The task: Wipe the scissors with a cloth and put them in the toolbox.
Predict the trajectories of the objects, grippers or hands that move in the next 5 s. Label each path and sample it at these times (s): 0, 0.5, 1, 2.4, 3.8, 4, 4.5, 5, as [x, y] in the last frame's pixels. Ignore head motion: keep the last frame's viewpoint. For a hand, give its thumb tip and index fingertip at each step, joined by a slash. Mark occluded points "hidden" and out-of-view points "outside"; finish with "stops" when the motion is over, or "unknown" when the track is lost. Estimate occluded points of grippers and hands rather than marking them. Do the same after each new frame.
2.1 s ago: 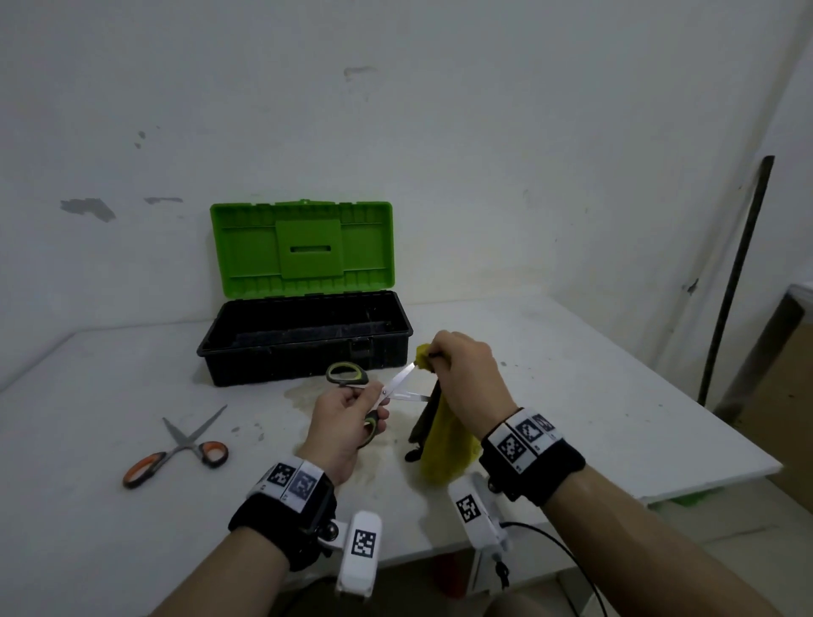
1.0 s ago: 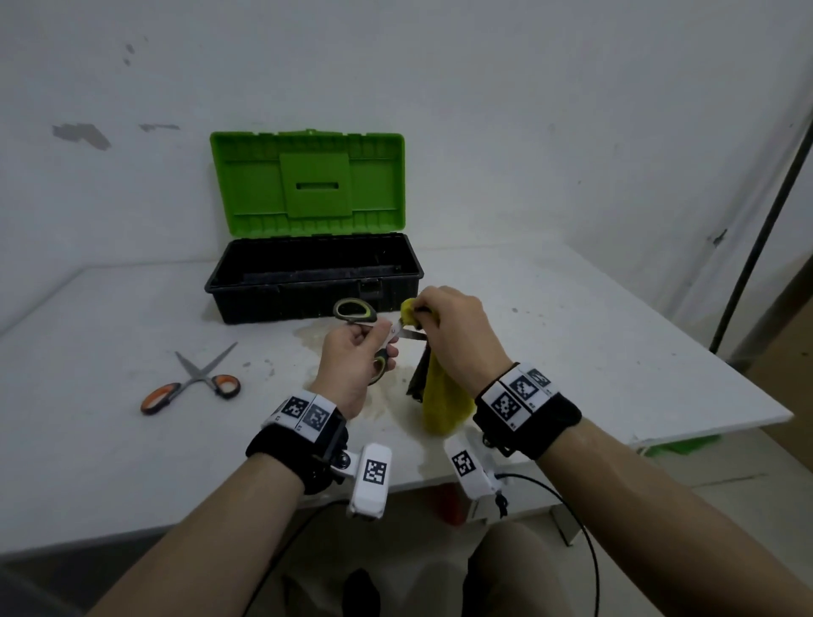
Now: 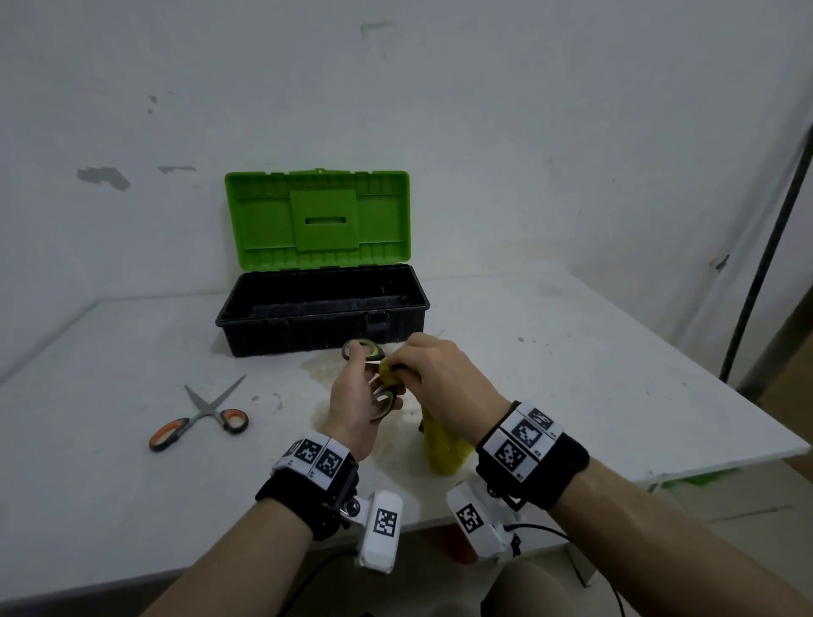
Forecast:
green-handled scissors: [379, 373] [384, 373] [389, 369] [387, 373] [390, 341] [396, 338] [414, 328] [391, 349]
yellow cloth: [442, 440] [439, 446] [441, 445] [446, 441] [484, 397] [489, 348] stops
left hand: [355, 339]/[399, 359] [367, 344]/[406, 360] [373, 342]/[402, 360] [356, 342]/[393, 353] [347, 326]/[380, 332] [350, 327]/[387, 328] [371, 335]/[382, 329] [377, 371]/[383, 370]
right hand: [399, 369]/[384, 369] [396, 370]/[383, 373] [406, 365]/[400, 372] [410, 369]/[403, 369] [476, 342]/[475, 334] [441, 354]/[447, 365] [425, 343]/[423, 357] [397, 352]/[401, 365]

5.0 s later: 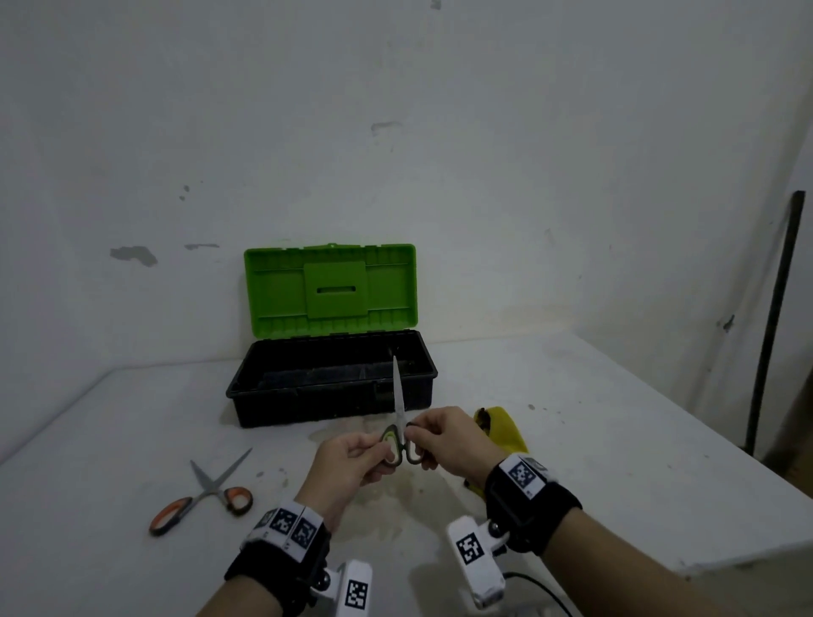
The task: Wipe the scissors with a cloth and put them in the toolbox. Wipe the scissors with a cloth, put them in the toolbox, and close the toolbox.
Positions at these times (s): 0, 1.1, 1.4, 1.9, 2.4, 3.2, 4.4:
green-handled scissors: [400, 422] [332, 352] hidden hidden hidden hidden hidden
orange-handled scissors: [211, 490] [211, 490] [211, 490] [211, 490] [211, 490] [217, 488] [388, 455]
yellow cloth: [502, 435] [502, 435] [502, 435] [502, 435] [502, 435] [484, 509] [408, 517]
left hand: [386, 445]/[392, 445] [246, 344]/[252, 343] [236, 377]/[240, 371] [239, 376]/[242, 370] [229, 405]/[222, 396] [191, 492]/[188, 497] [394, 450]/[382, 473]
right hand: [406, 426]/[410, 439] [323, 361]/[345, 363] [312, 376]/[330, 374] [305, 393]/[313, 393] [323, 370]/[333, 375] [494, 441]/[509, 426] [403, 434]/[399, 418]

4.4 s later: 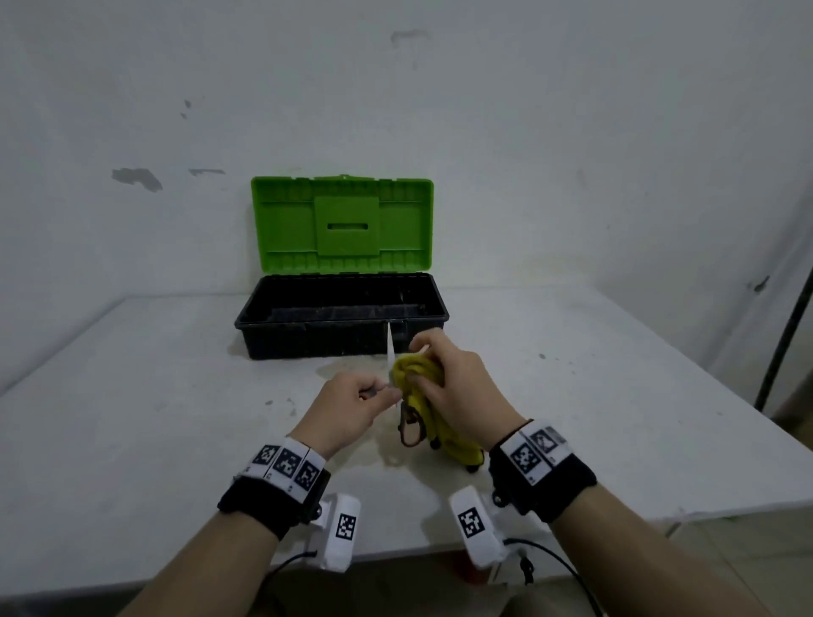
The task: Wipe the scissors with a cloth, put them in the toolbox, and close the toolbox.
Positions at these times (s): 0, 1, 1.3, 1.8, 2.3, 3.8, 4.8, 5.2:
orange-handled scissors: [395, 391] [396, 379] [400, 376] [403, 374] [410, 386] [397, 368] [377, 385] [373, 395]
yellow cloth: [432, 413] [455, 392] [446, 421] [443, 407] [463, 404] [467, 411] [460, 415] [455, 414]
left hand: [401, 387]/[388, 408] [400, 382]/[386, 401] [406, 378]/[392, 399] [406, 377]/[398, 397] [412, 390]/[399, 406] [381, 377]/[391, 372] [376, 353]/[381, 355] [364, 369]/[365, 378]
right hand: [411, 371]/[408, 355] [443, 331]/[433, 325] [417, 360]/[410, 350] [428, 358]/[420, 346] [449, 335]/[447, 343] [458, 342]/[451, 337] [449, 350]/[439, 342] [444, 350]/[436, 341]

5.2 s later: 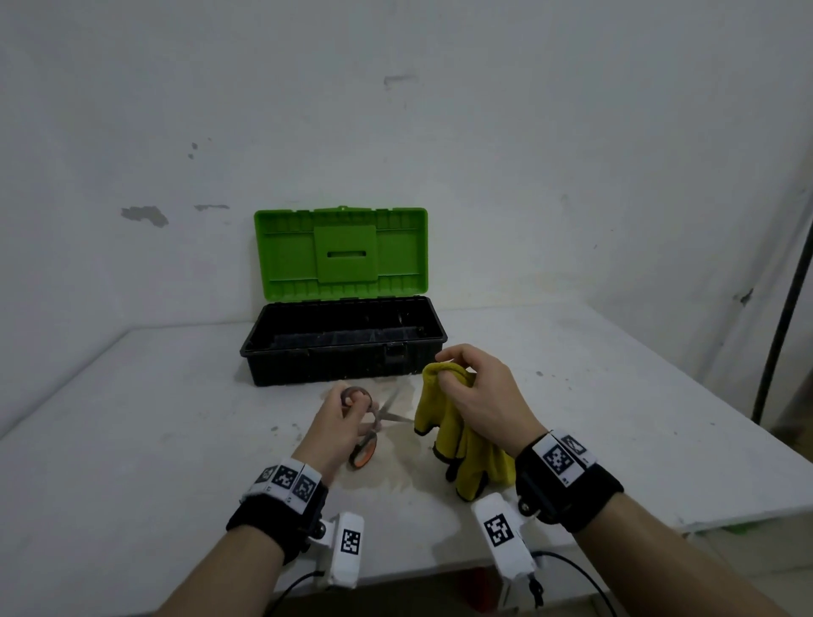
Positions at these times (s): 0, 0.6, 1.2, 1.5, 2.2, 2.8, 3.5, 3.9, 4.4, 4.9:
orange-handled scissors: [377, 417] [386, 392] [379, 388] [386, 389] [397, 383] [396, 381] [400, 386] [400, 387] [395, 384] [395, 391]
yellow cloth: [457, 433] [440, 443] [444, 435] [440, 434] [460, 420] [460, 435] [462, 428] [464, 427] [454, 438] [463, 428]
left hand: [367, 392]/[369, 400] [387, 380]/[378, 378] [383, 378]/[385, 387] [401, 377]/[407, 389] [393, 379]/[398, 390] [398, 374]/[405, 386] [403, 380]/[403, 380] [404, 382]/[398, 382] [392, 372]/[391, 373] [393, 378]/[392, 385]
right hand: [444, 370]/[436, 362] [421, 386]/[411, 375] [429, 375]/[423, 362] [413, 375]/[410, 368] [453, 350]/[442, 349] [434, 381]/[429, 384] [434, 354]/[430, 372] [432, 357]/[430, 374] [423, 367]/[414, 373] [448, 351]/[434, 358]

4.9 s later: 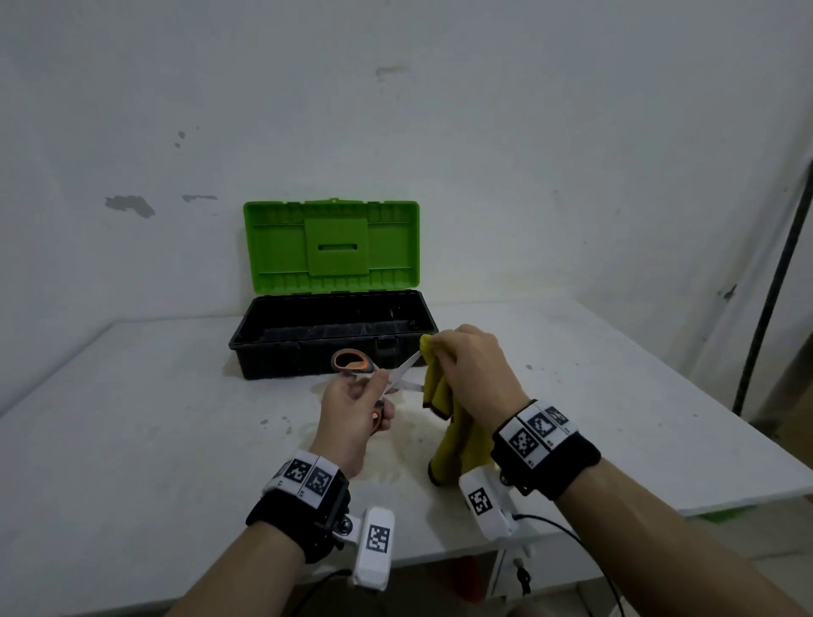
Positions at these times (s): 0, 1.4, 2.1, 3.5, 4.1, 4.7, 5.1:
yellow cloth: [453, 420] [432, 445] [436, 450] [441, 444] [455, 424] [464, 425] [456, 429]
left hand: [384, 371]/[383, 377] [357, 355]/[385, 366] [362, 360]/[389, 368] [368, 366]/[392, 371] [365, 360]/[389, 378] [389, 373]/[391, 371] [394, 382]/[400, 382]
right hand: [439, 344]/[425, 350] [397, 378]/[385, 380] [399, 401]/[385, 401] [414, 378]/[414, 385] [444, 357]/[439, 364] [447, 355]/[434, 348] [421, 361]/[425, 354]

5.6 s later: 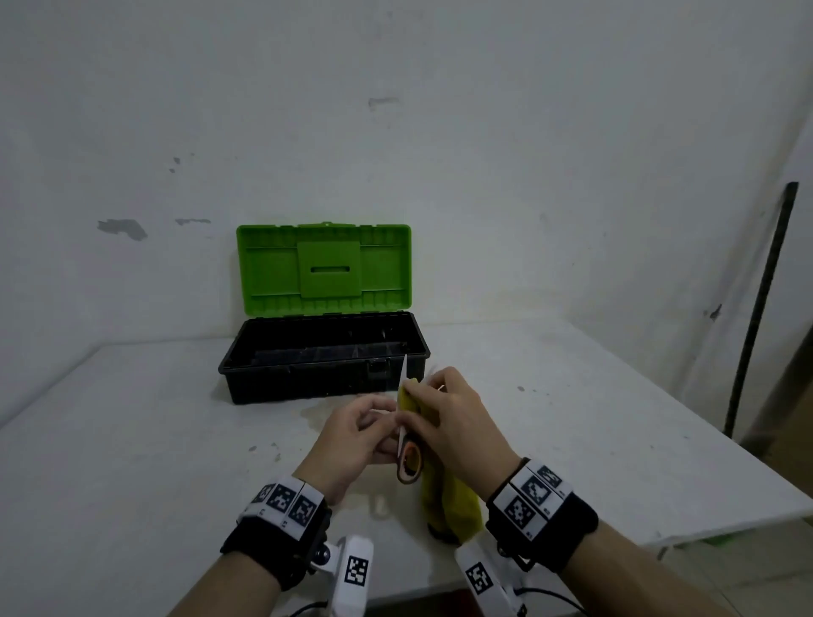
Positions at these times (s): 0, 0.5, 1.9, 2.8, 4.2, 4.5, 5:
orange-handled scissors: [401, 417] [394, 409] [397, 425] [399, 416] [403, 419] [399, 408] [381, 411]
yellow cloth: [445, 483] [441, 486] [457, 474] [460, 475] [450, 472] [449, 468] [440, 470]
left hand: [395, 414]/[401, 411] [398, 412]/[395, 421] [398, 420]/[392, 426] [400, 414]/[392, 421] [398, 419]/[378, 394] [393, 412]/[381, 394] [373, 392]/[376, 396]
right hand: [403, 412]/[401, 388] [408, 409]/[401, 409] [421, 397]/[417, 395] [424, 396]/[417, 391] [417, 401]/[409, 400] [418, 384]/[412, 379] [414, 399]/[407, 391]

